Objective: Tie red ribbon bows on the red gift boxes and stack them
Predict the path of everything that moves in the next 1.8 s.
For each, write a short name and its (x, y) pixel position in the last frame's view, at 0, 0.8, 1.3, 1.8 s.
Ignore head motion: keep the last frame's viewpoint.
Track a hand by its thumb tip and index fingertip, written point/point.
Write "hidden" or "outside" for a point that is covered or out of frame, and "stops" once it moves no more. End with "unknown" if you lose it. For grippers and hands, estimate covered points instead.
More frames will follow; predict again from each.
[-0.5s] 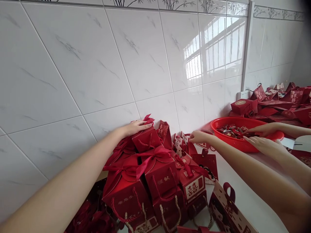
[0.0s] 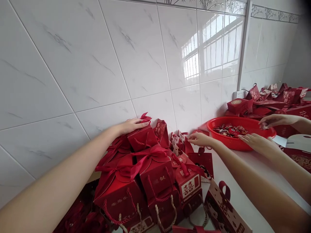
red and white printed gift box: (178, 141) (173, 146) (175, 146) (176, 145)
left hand: (149, 122)/(147, 121) (148, 109)/(146, 113) unknown
right hand: (188, 140)/(189, 144) (161, 142)/(159, 140) unknown

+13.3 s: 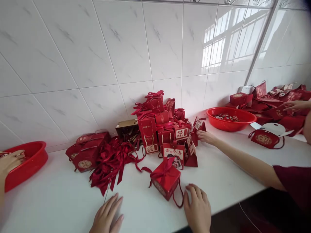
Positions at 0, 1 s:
right hand: (187, 192)/(186, 188) (193, 184)/(199, 177)

